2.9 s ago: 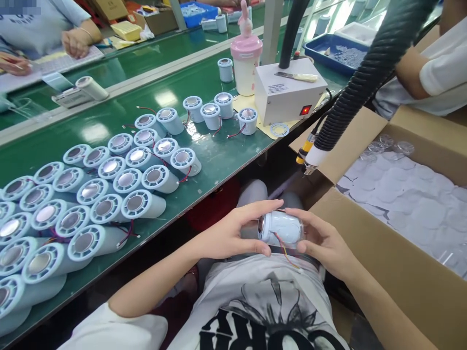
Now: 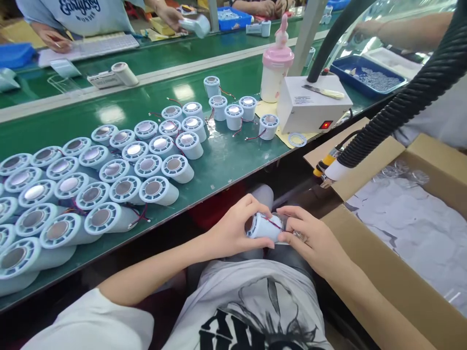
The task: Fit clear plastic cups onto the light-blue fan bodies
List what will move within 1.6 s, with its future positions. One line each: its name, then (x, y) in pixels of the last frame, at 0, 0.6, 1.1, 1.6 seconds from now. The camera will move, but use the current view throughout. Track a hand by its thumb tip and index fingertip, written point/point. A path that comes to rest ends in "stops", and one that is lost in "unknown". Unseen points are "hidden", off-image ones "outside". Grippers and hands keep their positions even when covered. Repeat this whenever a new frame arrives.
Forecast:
light-blue fan body with red wires: (264, 228) (272, 225) (272, 232) (275, 226)
left hand: (280, 253)/(273, 221) (275, 248)/(282, 208) (269, 264)/(284, 210) (270, 249)/(281, 200)
right hand: (281, 231)/(288, 246) (287, 236)/(286, 225) (287, 253)/(286, 222) (292, 239)/(288, 217)

